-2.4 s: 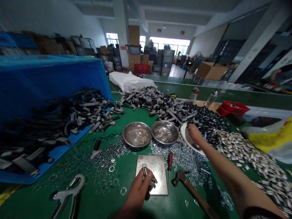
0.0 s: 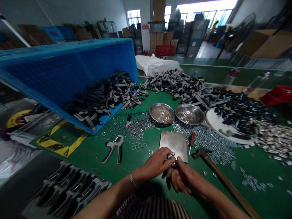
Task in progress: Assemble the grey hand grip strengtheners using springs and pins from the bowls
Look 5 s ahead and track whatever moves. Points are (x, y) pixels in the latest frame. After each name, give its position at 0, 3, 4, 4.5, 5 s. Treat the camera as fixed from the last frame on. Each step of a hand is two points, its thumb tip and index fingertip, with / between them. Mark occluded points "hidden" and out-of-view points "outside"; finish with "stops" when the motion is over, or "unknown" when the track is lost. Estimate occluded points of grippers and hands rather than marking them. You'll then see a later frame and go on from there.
grey and black straight grip handle: (171, 161) (172, 145) (185, 151) (186, 164) (188, 178)
steel coil spring: (170, 156) (177, 140) (193, 146) (191, 154) (190, 161)
wooden-handled claw hammer: (219, 175) (216, 163) stops
left hand: (175, 157)/(172, 159) (174, 137)/(171, 138) (190, 164)/(183, 138) (177, 96)/(179, 96) (181, 93)/(180, 90)
right hand: (175, 162)/(173, 177) (222, 168)/(223, 173) (195, 147)/(191, 144) unknown

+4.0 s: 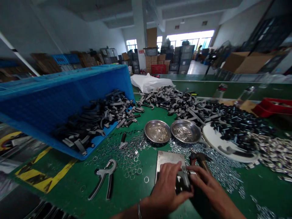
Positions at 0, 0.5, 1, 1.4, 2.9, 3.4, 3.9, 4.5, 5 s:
grey and black straight grip handle: (183, 179) (187, 196) (191, 218) outside (166, 201) (163, 165) (163, 165) (170, 167) (174, 171)
grey and black hooked grip handle: hidden hidden (167, 112) outside (176, 201) (169, 174) stops
steel coil spring: (191, 173) (191, 183) (190, 194) (189, 205) hidden hidden hidden hidden hidden
left hand: (190, 199)/(179, 163) (172, 113)/(174, 112) (173, 113)/(172, 110) outside (186, 217)/(179, 182) (181, 135)/(180, 136) (182, 133)/(182, 134) (170, 163)/(168, 165) (171, 164)/(169, 165)

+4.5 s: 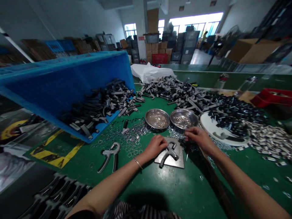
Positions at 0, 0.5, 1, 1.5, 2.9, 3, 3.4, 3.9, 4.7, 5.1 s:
grey and black straight grip handle: (168, 148) (171, 151) (171, 150) (171, 149) (170, 152) (165, 150) (170, 150) (166, 151) (167, 152) (165, 156)
grey and black hooked grip handle: (167, 155) (167, 154) (169, 155) (169, 155) (169, 147) (169, 155) (177, 154) (175, 156) (176, 159) (175, 157)
wooden-handled claw hammer: (212, 177) (212, 177) (212, 177) (212, 177) (206, 159) (218, 158) (213, 159) stops
red-handled screwdriver: (188, 149) (188, 149) (188, 149) (188, 149) (188, 149) (188, 149) (189, 145) (187, 136) (173, 133) (187, 143)
left hand: (168, 144)/(166, 146) (169, 146)/(167, 146) (168, 143)/(167, 145) (169, 143)/(167, 145) (170, 155)/(168, 138) (170, 150)/(168, 139) (172, 157)/(169, 145) (169, 156)/(166, 147) (169, 156)/(166, 146) (164, 136)/(164, 132)
right hand: (185, 132)/(185, 133) (177, 141)/(177, 145) (176, 138)/(177, 142) (176, 140)/(175, 141) (203, 154)/(200, 153) (215, 154)/(213, 154) (189, 150)/(191, 152) (184, 135)/(184, 137) (171, 130)/(171, 137) (185, 132)/(187, 133)

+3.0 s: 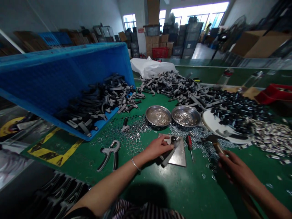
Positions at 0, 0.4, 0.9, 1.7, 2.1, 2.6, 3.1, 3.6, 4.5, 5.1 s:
grey and black straight grip handle: (166, 148) (171, 147) (167, 149) (168, 150) (166, 154) (166, 154) (166, 154) (166, 156) (165, 153) (164, 151)
grey and black hooked grip handle: (170, 153) (179, 152) (176, 154) (177, 157) stops
red-handled screwdriver: (189, 144) (190, 142) (190, 135) (175, 131) (190, 141) stops
left hand: (172, 148)/(170, 137) (174, 156)/(171, 143) (170, 155)/(167, 145) (170, 155)/(168, 144) (165, 134)/(165, 130) unknown
right hand: (218, 153)/(216, 153) (190, 148)/(192, 150) (187, 133)/(187, 136) (173, 128)/(173, 135) (188, 130)/(189, 130) (162, 119)/(162, 120) (164, 118)/(164, 119) (185, 151)/(185, 154) (174, 150)/(171, 149) (182, 157)/(171, 148)

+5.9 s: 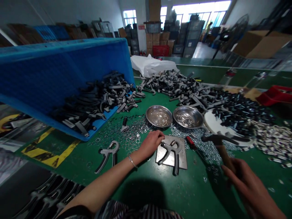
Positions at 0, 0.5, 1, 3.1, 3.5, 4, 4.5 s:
grey and black straight grip handle: (166, 153) (165, 154) (166, 155) hidden (100, 159) stops
grey and black hooked grip handle: (177, 157) (176, 159) (177, 158) (110, 157) stops
wooden-handled claw hammer: (227, 161) (191, 159) (212, 164) (256, 200) (227, 181) stops
steel coil spring: hidden hidden hidden hidden hidden (200, 149) (184, 166)
left hand: (164, 138)/(164, 139) (167, 140)/(167, 142) (176, 139)/(174, 141) (130, 140)/(132, 138) (174, 132)/(174, 133) (175, 132)/(176, 133) (175, 163)/(175, 161)
right hand: (221, 168)/(221, 165) (192, 165)/(193, 169) (204, 169)/(203, 173) (210, 150)/(209, 149) (193, 135)/(196, 135) (203, 146)/(203, 151) (187, 164)/(187, 167)

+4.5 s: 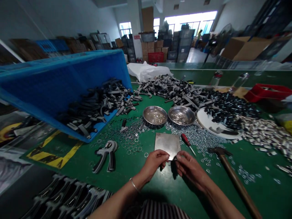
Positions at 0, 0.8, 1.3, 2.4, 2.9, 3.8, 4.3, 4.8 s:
steel coil spring: (176, 158) (170, 160) (168, 158) (170, 154) (176, 145) (170, 167) (151, 168) (128, 140)
grey and black straight grip handle: (124, 126) (124, 126) (124, 126) (124, 126) (134, 139) (168, 182) (150, 176) (133, 147)
left hand: (168, 155)/(169, 155) (169, 160)/(168, 159) (166, 160)/(166, 159) (141, 147)/(147, 143) (120, 123)/(123, 117) (169, 171)/(171, 171) (155, 170)/(155, 176) (133, 139)/(137, 143)
right hand: (178, 155)/(178, 158) (173, 159)/(172, 158) (170, 157)/(168, 156) (172, 156)/(171, 152) (175, 146)/(176, 145) (180, 165)/(177, 164) (145, 157)/(145, 159) (149, 152)/(148, 151)

